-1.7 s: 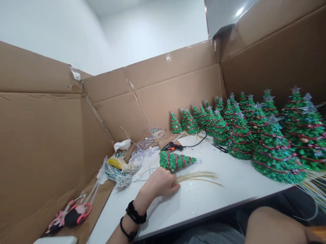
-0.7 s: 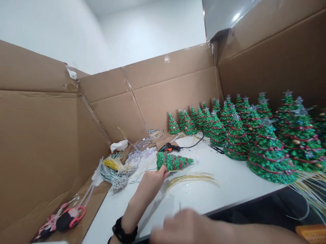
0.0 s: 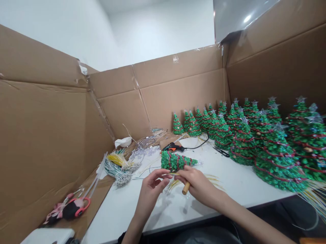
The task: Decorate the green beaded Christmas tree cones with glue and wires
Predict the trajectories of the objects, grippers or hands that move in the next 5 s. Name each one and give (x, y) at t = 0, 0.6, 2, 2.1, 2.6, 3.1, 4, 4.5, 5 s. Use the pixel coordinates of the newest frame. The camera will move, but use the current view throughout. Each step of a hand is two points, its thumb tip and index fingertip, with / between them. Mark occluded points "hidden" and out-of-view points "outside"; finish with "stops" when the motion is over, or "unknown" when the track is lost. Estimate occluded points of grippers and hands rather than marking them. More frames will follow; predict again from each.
wooden-handled hook tool: (186, 187) (196, 174) (198, 183) (203, 182) (237, 155) (207, 185) (188, 194) (194, 179) (181, 145)
single gold wire: (172, 174) (171, 223) (177, 184) (178, 181) (192, 166) (182, 171) (174, 183) (175, 172) hidden
left hand: (169, 178)/(169, 175) (179, 181)/(182, 192) (179, 186)/(181, 191) (177, 186)/(179, 191) (177, 187)/(178, 192) (173, 185)/(174, 189) (168, 179)/(170, 191) (165, 173)/(163, 179) (170, 149)/(165, 157)
right hand: (178, 178)/(178, 186) (177, 180)/(176, 184) (179, 178)/(182, 180) (183, 173)/(185, 174) (211, 144)/(209, 137) (197, 165)/(185, 153) (177, 179)/(178, 185) (185, 171)/(185, 174) (181, 146)/(180, 149)

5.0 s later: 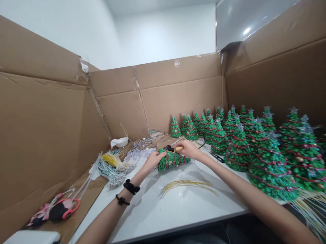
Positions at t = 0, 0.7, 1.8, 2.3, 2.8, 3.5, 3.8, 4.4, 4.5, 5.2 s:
wooden-handled hook tool: (178, 148) (180, 152) (179, 153) (178, 153) (178, 154) (181, 158) (181, 162) (181, 166) (181, 166) (185, 156)
left hand: (167, 152)/(162, 160) (160, 148)/(164, 159) (155, 160)/(156, 166) unknown
right hand: (178, 150)/(177, 152) (181, 153)/(179, 154) (179, 154)/(177, 156) (178, 155)/(177, 155) (182, 156)/(175, 152) (179, 156)/(171, 149) (178, 159)/(169, 151) (178, 165)/(165, 155) (178, 165)/(165, 154) (183, 154)/(179, 154)

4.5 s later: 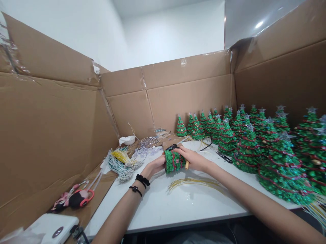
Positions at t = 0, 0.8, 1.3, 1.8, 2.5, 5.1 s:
wooden-handled hook tool: (187, 164) (191, 155) (195, 151) (193, 152) (190, 156) (190, 160)
right hand: (184, 163)/(172, 152) (189, 153)/(186, 153) (193, 153)/(194, 155) (191, 153)/(190, 156) (191, 155)/(188, 156) (193, 161)/(193, 161)

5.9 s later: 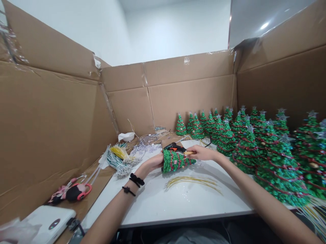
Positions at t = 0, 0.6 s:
wooden-handled hook tool: (188, 153) (181, 155)
right hand: (188, 157)/(193, 158) (184, 158)/(185, 161)

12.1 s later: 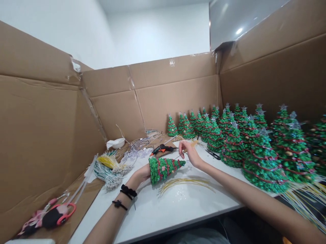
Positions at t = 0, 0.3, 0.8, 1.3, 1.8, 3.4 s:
wooden-handled hook tool: (193, 145) (189, 148) (188, 150) (186, 150) (182, 150) (183, 150)
left hand: (167, 168)/(171, 166) (167, 166)/(170, 166) (166, 165)/(169, 166) (166, 166)/(168, 167) (169, 165)/(171, 165) (169, 160)/(173, 157)
right hand: (184, 139)/(181, 154) (177, 144)/(179, 158) (177, 145)/(179, 160) (175, 147)/(174, 163) (172, 147)/(171, 160) (174, 147)/(177, 161)

